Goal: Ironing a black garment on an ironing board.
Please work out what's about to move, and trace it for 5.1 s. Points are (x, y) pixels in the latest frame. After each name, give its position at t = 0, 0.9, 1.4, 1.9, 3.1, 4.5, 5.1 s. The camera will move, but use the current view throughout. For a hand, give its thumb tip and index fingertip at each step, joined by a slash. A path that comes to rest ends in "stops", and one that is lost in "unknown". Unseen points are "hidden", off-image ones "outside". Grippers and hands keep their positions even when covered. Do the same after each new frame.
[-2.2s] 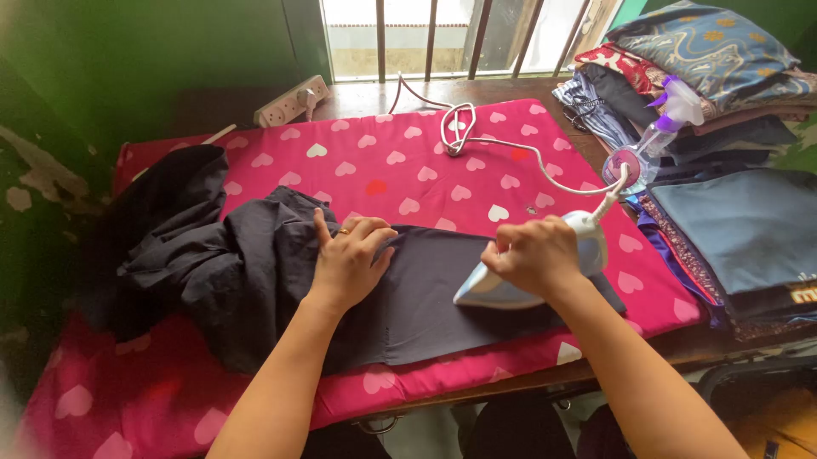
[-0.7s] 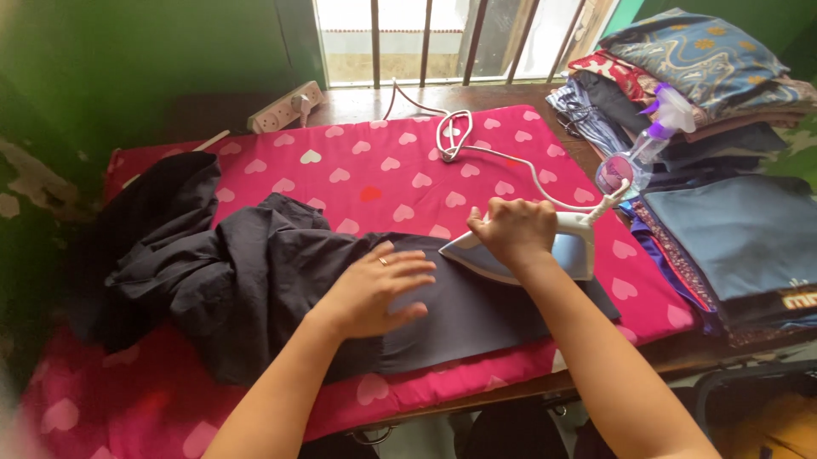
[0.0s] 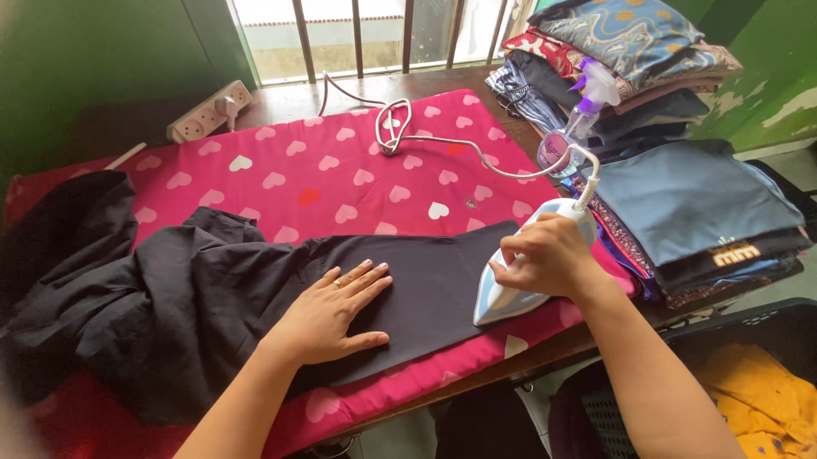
white and blue iron: (534, 265) (533, 268) (511, 223) (523, 248) (513, 260) (392, 282) (366, 278)
left hand: (387, 340)/(386, 276) (386, 342)/(388, 276) (384, 340)/(384, 278) (386, 341)/(386, 277) (370, 341)/(376, 276) (320, 267)/(308, 243) (316, 259)/(310, 249)
right hand: (494, 267)/(516, 263) (500, 271)/(522, 271) (466, 218)/(480, 214) (480, 249)/(505, 249) (458, 252)/(487, 251) (353, 289)/(378, 281) (335, 301)/(364, 284)

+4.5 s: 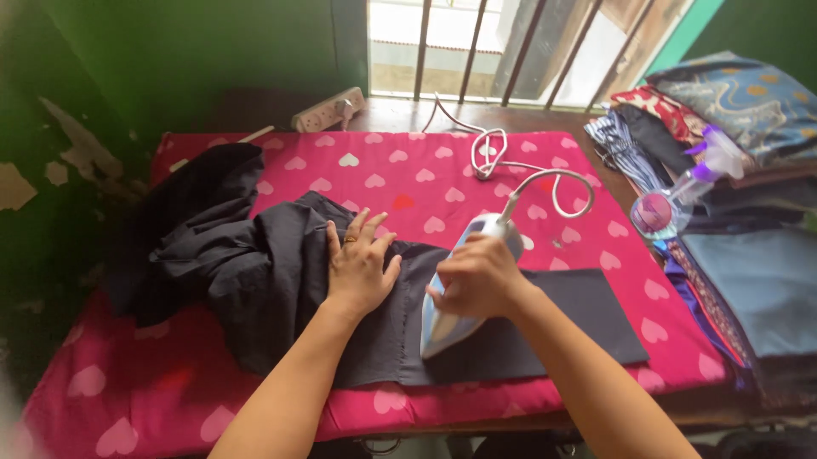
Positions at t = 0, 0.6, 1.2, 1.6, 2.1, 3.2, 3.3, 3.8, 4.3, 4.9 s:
white and blue iron: (468, 287) (444, 278) (443, 291) (464, 269) (472, 266) (473, 262) (473, 264) (473, 257) (450, 236) (439, 262)
right hand: (431, 284)/(456, 283) (411, 291)/(440, 283) (413, 312)/(444, 301) (424, 270)/(451, 270) (426, 256)/(453, 260) (430, 239)/(449, 254) (428, 252)/(452, 258) (432, 243)/(454, 252) (420, 245)/(434, 239) (412, 276)/(432, 273)

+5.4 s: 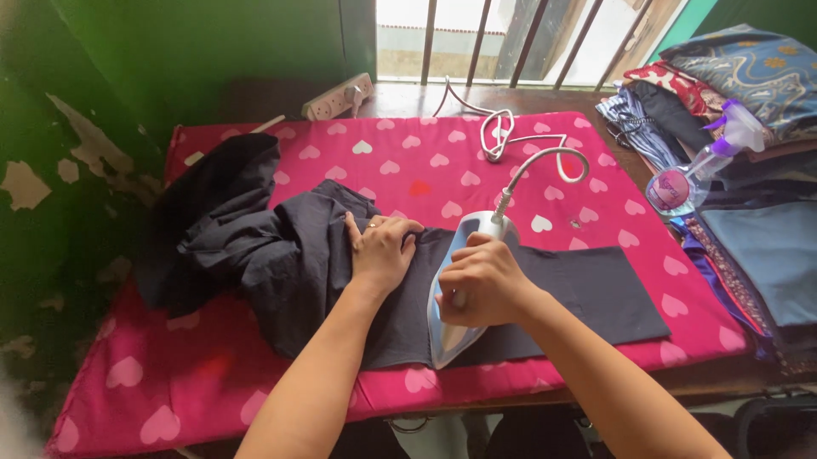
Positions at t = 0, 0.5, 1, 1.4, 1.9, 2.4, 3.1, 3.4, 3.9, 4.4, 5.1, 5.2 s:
white and blue iron: (470, 288) (493, 319) (541, 287) (557, 309) (588, 318) (627, 266) (632, 262) (630, 299) (578, 269) (516, 260) (466, 256) (467, 234)
left hand: (412, 239)/(418, 231) (411, 242)/(416, 233) (436, 265)/(441, 249) (447, 267)/(450, 249) (487, 326)/(488, 269) (488, 350)/(492, 280) (487, 353)/(492, 280) (489, 354)/(494, 281) (438, 267)/(441, 239) (417, 244)/(422, 226) (411, 237)/(415, 237) (410, 237)/(414, 236)
right hand: (445, 299)/(466, 299) (454, 323)/(477, 328) (486, 267)/(511, 269) (493, 286)/(522, 293) (528, 304)/(558, 310) (573, 247)/(597, 249) (577, 239)/(602, 241) (584, 304)/(608, 299) (527, 235)/(548, 248) (456, 236)/(482, 245) (443, 273)/(462, 267) (440, 249)/(458, 243)

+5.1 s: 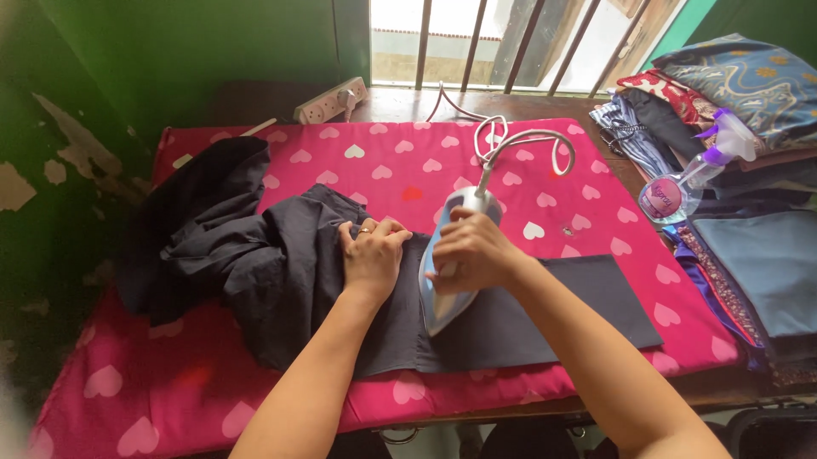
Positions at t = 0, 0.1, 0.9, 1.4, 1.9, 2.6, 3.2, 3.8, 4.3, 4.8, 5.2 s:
white and blue iron: (457, 260) (458, 238) (450, 231) (469, 273) (568, 308) (539, 269) (615, 322) (626, 310) (563, 295) (489, 264) (578, 282)
left hand: (402, 241)/(407, 240) (401, 240)/(406, 239) (398, 243)/(407, 239) (400, 240)/(405, 238) (427, 267)/(434, 254) (430, 283)/(437, 251) (490, 313)/(462, 258) (489, 317)/(461, 262) (413, 305)/(406, 273) stops
right hand: (434, 277)/(453, 271) (431, 252)/(449, 247) (426, 239)/(435, 237) (429, 277)/(445, 281) (521, 293)/(540, 296) (484, 232)/(506, 243) (558, 313)/(586, 311) (575, 306)/(599, 304) (511, 275)/(530, 265) (439, 244)/(463, 242) (529, 254)/(544, 252)

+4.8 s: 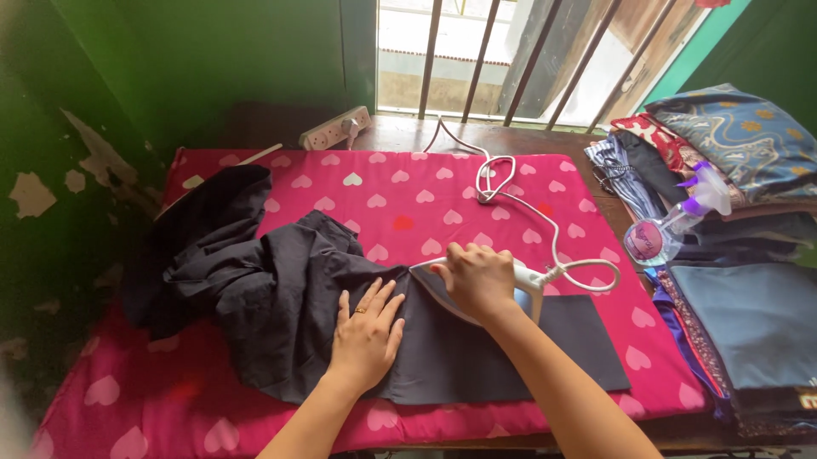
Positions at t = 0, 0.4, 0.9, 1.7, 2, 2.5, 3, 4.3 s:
white and blue iron: (483, 289) (570, 312) (494, 331) (562, 337) (608, 349) (597, 277) (597, 260) (597, 260)
black garment: (311, 301) (311, 301) (311, 301) (311, 301) (311, 301) (311, 301) (321, 297) (343, 275)
left hand: (401, 325)/(400, 296) (402, 323)/(401, 296) (388, 320)/(400, 294) (457, 364)/(448, 320) (466, 378)/(450, 324) (444, 423)/(447, 362) (370, 379)/(368, 367) (449, 213)/(442, 208)
right hand: (434, 266)/(458, 265) (523, 282)/(538, 280) (442, 339)/(463, 324) (510, 338)/(524, 321) (561, 352)/(571, 333) (551, 261)/(567, 250) (604, 391)/(592, 366) (637, 375)/(647, 340)

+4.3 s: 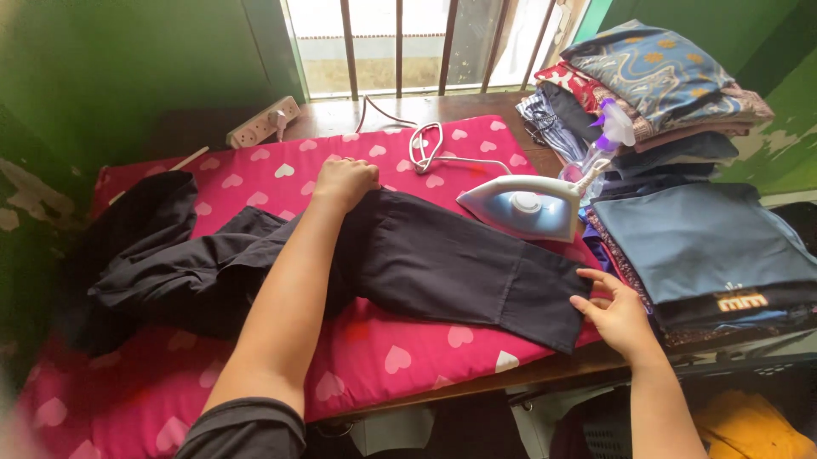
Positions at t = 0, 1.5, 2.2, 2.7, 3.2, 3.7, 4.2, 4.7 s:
white and blue iron: (523, 208) (451, 232) (448, 246) (447, 270) (452, 251) (438, 268) (432, 283) (432, 282)
left hand: (378, 186)/(371, 182) (368, 265)/(369, 258) (365, 267)/(367, 260) (358, 298)/(356, 291) (357, 306)/(359, 297) (354, 301)/(350, 296) (354, 298)/(348, 294) (355, 277)/(350, 277)
right hand: (571, 304)/(578, 270) (415, 213)/(455, 210) (409, 228)/(450, 224) (420, 278)/(448, 257) (417, 244)/(455, 233) (409, 271)/(442, 252) (410, 294)/(436, 269) (410, 295)/(436, 270)

